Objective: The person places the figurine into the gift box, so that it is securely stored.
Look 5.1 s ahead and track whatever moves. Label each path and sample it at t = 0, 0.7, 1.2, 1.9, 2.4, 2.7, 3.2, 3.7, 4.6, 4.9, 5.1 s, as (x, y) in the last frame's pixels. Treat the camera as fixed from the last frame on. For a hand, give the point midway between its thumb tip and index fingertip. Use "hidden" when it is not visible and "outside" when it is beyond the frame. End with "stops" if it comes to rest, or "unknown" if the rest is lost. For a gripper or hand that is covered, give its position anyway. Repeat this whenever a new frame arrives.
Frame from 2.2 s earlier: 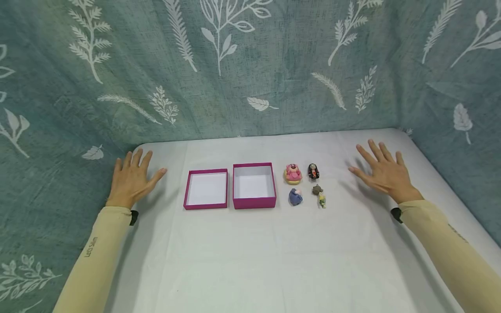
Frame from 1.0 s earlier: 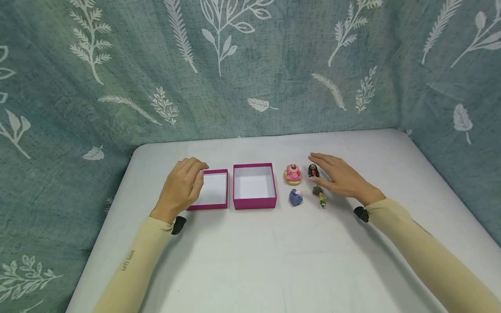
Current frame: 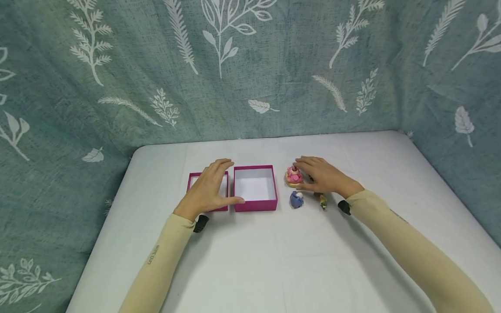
pink bear figurine: (294, 177) (294, 177) (293, 176) (294, 174) (289, 169) (284, 167) (276, 167) (262, 176) (254, 182) stops
right hand: (300, 176) (299, 175) (299, 176) (299, 174) (294, 169) (289, 168) (281, 169) (268, 176) (259, 182) stops

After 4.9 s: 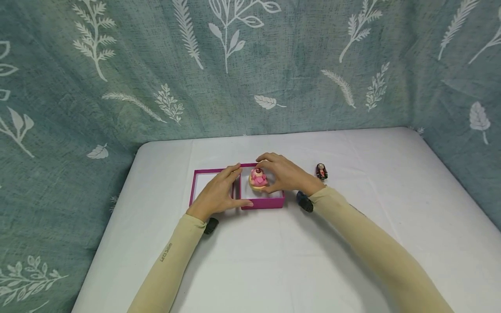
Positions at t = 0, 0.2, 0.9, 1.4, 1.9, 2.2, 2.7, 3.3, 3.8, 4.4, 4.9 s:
right hand: (264, 180) (262, 179) (260, 180) (256, 181) (255, 182) (255, 182) (255, 182) (256, 183) (256, 183) (255, 180) (278, 173)

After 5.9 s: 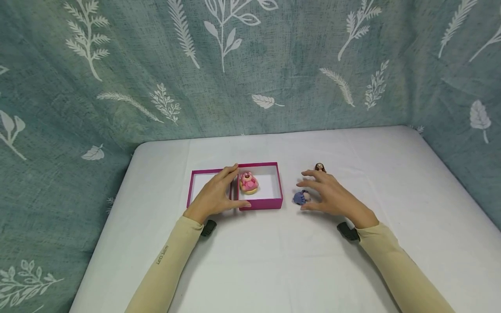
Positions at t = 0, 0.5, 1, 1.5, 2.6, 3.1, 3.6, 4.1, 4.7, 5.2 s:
blue donkey figurine: (301, 197) (301, 197) (302, 197) (301, 197) (300, 197) (301, 195) (299, 193) (299, 193) (297, 188) (285, 175)
right hand: (304, 196) (305, 198) (308, 196) (308, 196) (306, 194) (306, 193) (306, 191) (306, 192) (304, 187) (292, 174)

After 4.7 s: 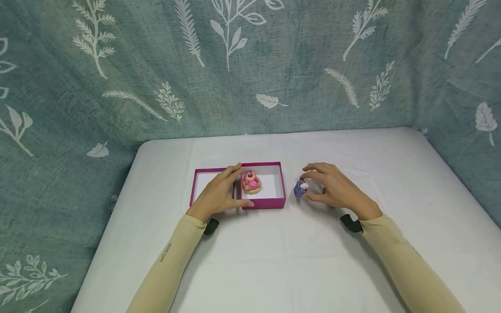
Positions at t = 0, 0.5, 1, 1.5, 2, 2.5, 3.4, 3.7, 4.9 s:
blue donkey figurine: (301, 188) (289, 174) (271, 175) (267, 180) (263, 182) (257, 186) (252, 187) (252, 189) (248, 191)
right hand: (307, 187) (295, 174) (277, 176) (273, 179) (269, 181) (263, 183) (257, 186) (257, 188) (254, 191)

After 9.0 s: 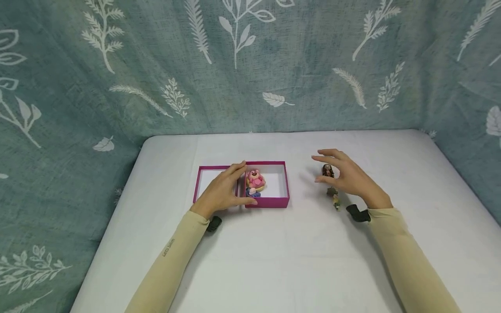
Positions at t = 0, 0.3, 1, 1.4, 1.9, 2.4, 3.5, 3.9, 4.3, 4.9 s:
right hand: (318, 169) (332, 167) (331, 172) (331, 172) (331, 174) (335, 172) (334, 171) (334, 171) (331, 172) (324, 172)

